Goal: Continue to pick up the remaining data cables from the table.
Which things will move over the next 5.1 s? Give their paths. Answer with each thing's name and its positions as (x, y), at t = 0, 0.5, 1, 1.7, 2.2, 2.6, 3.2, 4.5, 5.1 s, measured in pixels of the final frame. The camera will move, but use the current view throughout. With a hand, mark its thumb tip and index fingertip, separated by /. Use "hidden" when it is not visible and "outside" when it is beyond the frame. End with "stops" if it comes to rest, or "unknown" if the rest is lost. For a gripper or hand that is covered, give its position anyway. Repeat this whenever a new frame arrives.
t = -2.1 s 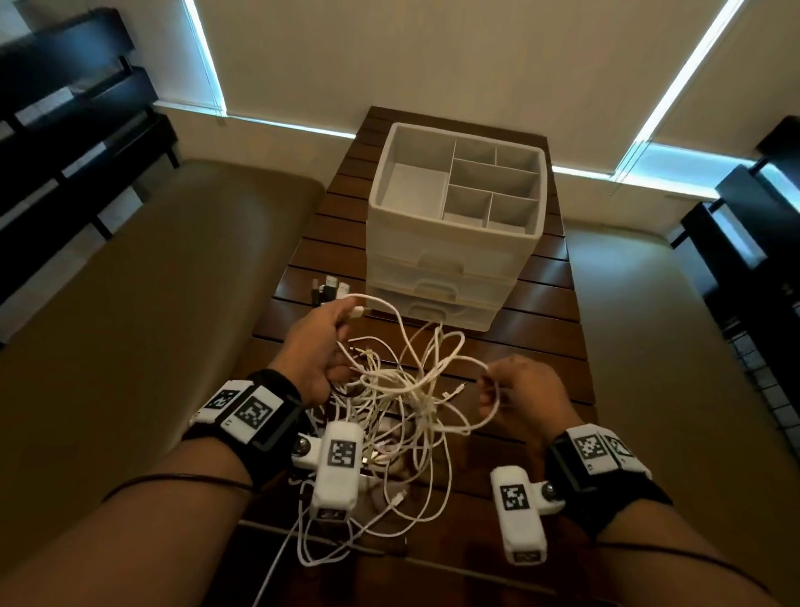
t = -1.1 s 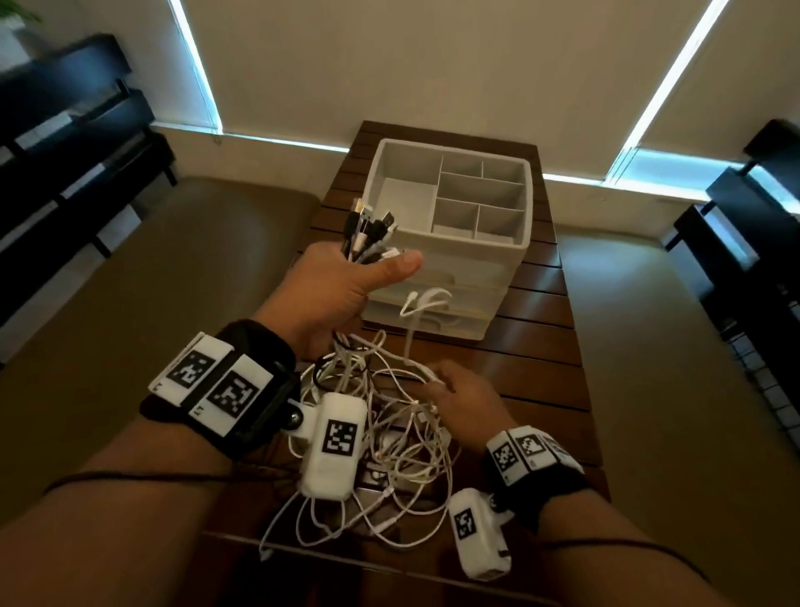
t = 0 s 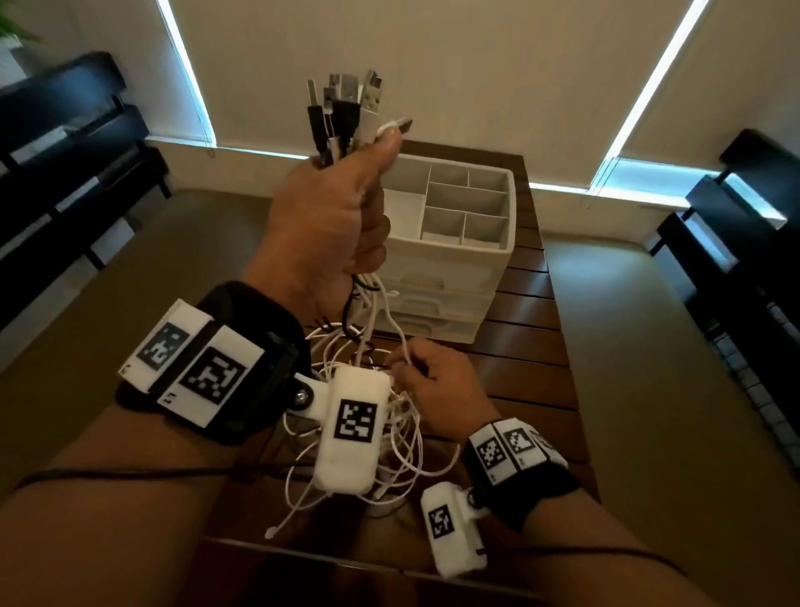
bundle of white and black data cables: (362, 300) (398, 353) (377, 369) (378, 370) (373, 372) (391, 385) (374, 377) (306, 359) (406, 377)
tangle of white data cables: (402, 432) (415, 390) (414, 394) (405, 395) (410, 385) (412, 410) (408, 397) (447, 415) (426, 409)
left hand: (391, 133)/(359, 189) (440, 308)/(421, 315) (400, 301)/(393, 308) (411, 301)/(410, 302) (402, 335)/(393, 334) (416, 390)/(413, 369) (392, 365)/(400, 360) (317, 251)/(302, 292) (426, 346)/(417, 354)
right hand: (393, 363)/(390, 368) (428, 334)/(416, 333) (434, 368)/(432, 350) (406, 390)/(420, 374) (428, 375)/(430, 373) (427, 369)/(427, 370) (418, 368)/(433, 353) (480, 386)/(486, 399) (428, 360)/(429, 359)

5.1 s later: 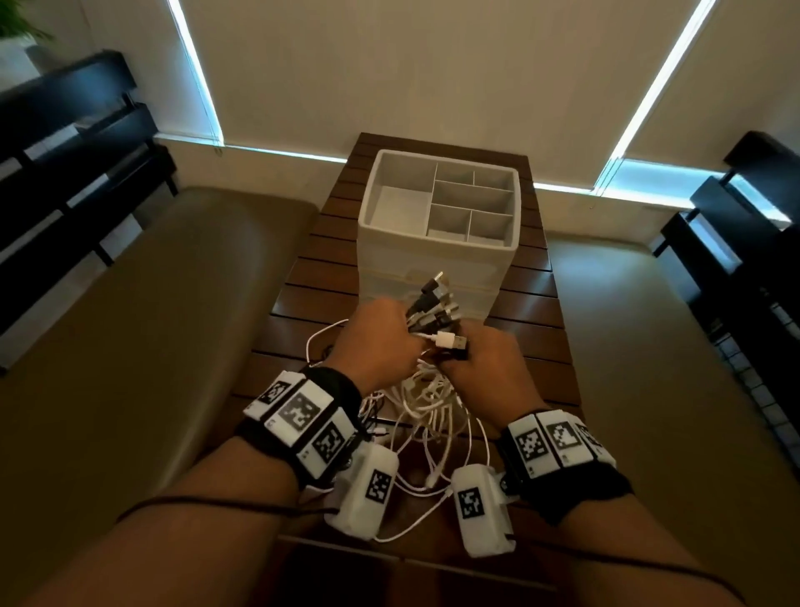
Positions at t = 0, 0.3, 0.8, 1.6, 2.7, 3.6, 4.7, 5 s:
bundle of white and black data cables: (412, 369) (370, 364) (366, 356) (348, 383) (336, 383) (323, 372) (371, 391) (367, 380)
tangle of white data cables: (431, 400) (438, 406) (434, 384) (431, 381) (444, 384) (429, 403) (418, 395) (417, 380)
left hand: (432, 340)/(423, 346) (407, 298)/(408, 299) (407, 279)/(411, 269) (388, 348)/(367, 351) (335, 341)/(342, 337) (330, 300)/(320, 306) (388, 349)/(389, 348) (384, 327)/(386, 331)
right hand: (433, 354)/(434, 352) (441, 371)/(436, 360) (428, 385)/(446, 355) (433, 358)/(447, 361) (484, 354)/(483, 346) (430, 359)/(432, 361) (420, 356)/(422, 346) (414, 385)/(413, 382)

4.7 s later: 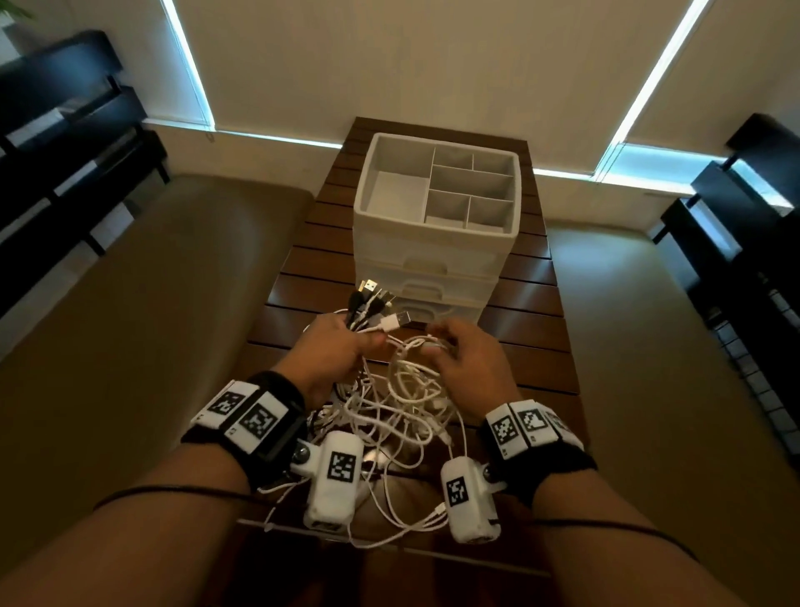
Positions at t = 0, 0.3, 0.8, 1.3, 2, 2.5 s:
bundle of white and black data cables: (369, 382) (364, 370) (367, 372) (368, 384) (361, 389) (317, 344)
tangle of white data cables: (416, 386) (415, 371) (414, 380) (413, 392) (413, 392) (422, 426)
left hand: (385, 339)/(386, 338) (381, 317)/(383, 320) (387, 311)/(387, 315) (400, 341)/(394, 345) (386, 358)/(379, 363) (328, 248)/(343, 258)
right hand: (418, 346)/(421, 336) (412, 375)/(411, 372) (397, 349)/(410, 329) (420, 333)/(428, 341) (441, 343)/(451, 348) (442, 399)/(451, 409)

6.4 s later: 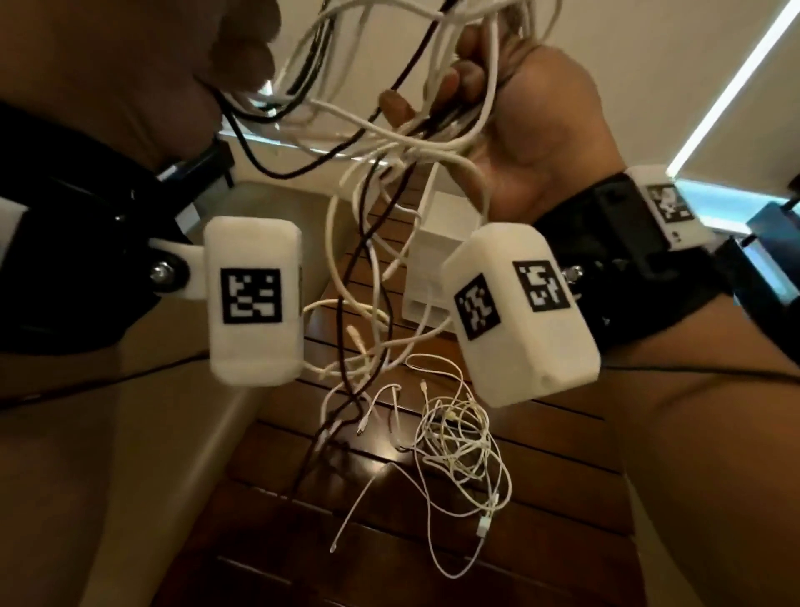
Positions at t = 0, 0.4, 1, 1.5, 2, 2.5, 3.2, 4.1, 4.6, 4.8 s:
bundle of white and black data cables: hidden hidden (354, 360) (342, 318) (395, 401) (421, 445) (427, 395) (431, 403) (424, 394) (429, 385)
tangle of white data cables: (456, 441) (456, 441) (456, 441) (459, 405) (489, 368) (489, 368) (489, 368) (492, 367) (489, 367) (501, 366)

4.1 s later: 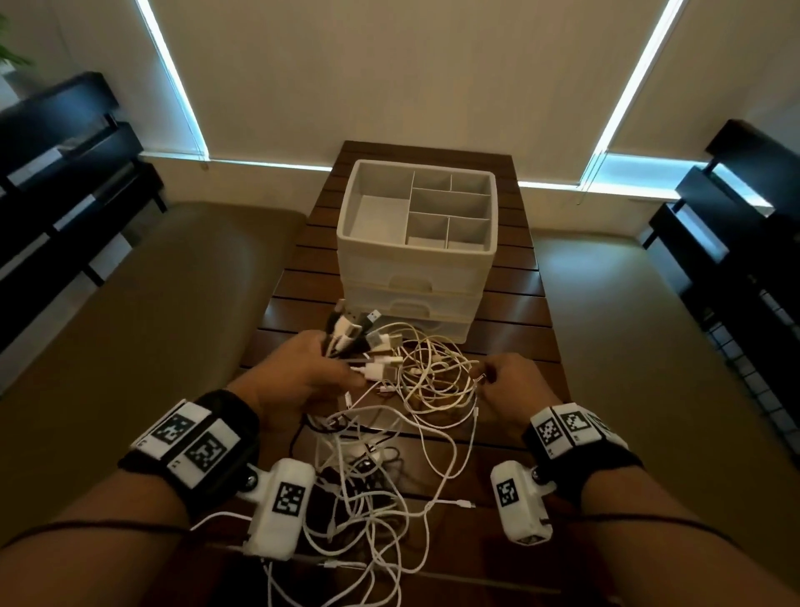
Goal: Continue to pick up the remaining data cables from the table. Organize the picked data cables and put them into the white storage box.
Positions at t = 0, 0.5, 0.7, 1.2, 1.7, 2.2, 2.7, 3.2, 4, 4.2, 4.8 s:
bundle of white and black data cables: (356, 432) (349, 423) (357, 409) (389, 393) (388, 387) (377, 390) (309, 366) (278, 344) (334, 373) (329, 366) (298, 358)
tangle of white data cables: (435, 373) (427, 375) (434, 375) (437, 384) (432, 404) (422, 399) (440, 393) (420, 391) (406, 383) stops
left hand: (365, 387)/(369, 371) (356, 320)/(343, 349) (373, 314)/(372, 335) (416, 309)/(431, 321) (395, 299)/(407, 322) (390, 290)/(390, 306) (371, 270)/(362, 284) (297, 225)/(288, 244) (372, 310)/(360, 320) (369, 295)/(360, 307) (353, 257)/(348, 273)
right hand: (482, 383)/(468, 378) (471, 319)/(474, 330) (468, 294)/(472, 305) (423, 317)/(450, 313) (401, 355)/(410, 354) (416, 375)/(418, 373) (425, 337)/(428, 346) (428, 339)/(430, 347) (391, 330)/(389, 334) (399, 334)/(389, 318) (435, 362)/(427, 325)

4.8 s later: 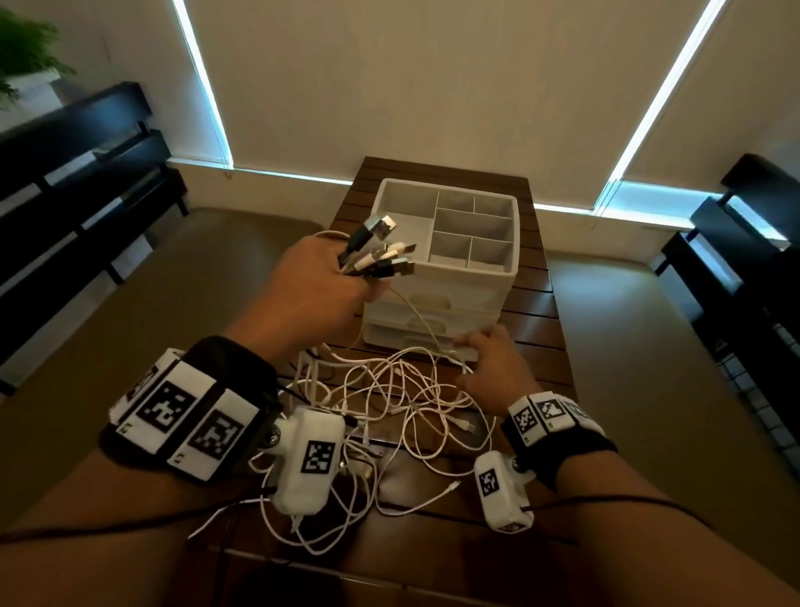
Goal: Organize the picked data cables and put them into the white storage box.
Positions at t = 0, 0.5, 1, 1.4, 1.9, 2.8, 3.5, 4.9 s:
bundle of white and black data cables: (331, 369) (277, 348) (369, 357) (326, 315) (291, 380) (338, 486) (322, 475) (371, 399)
tangle of white data cables: (419, 394) (424, 399) (414, 390) (432, 404) (431, 406) (421, 407) stops
left hand: (389, 275)/(383, 290) (302, 210)/(291, 230) (416, 291)/(412, 282) (375, 187)/(363, 192) (325, 329)/(304, 327) (357, 543)/(342, 537) (357, 458)/(346, 467) (402, 308)/(416, 322)
right hand: (453, 379)/(446, 342) (462, 305)/(455, 310) (411, 313)/(404, 310) (461, 358)/(456, 361) (491, 380)/(490, 381) (456, 410)/(455, 412) (443, 405)/(439, 398) (409, 330)/(424, 341)

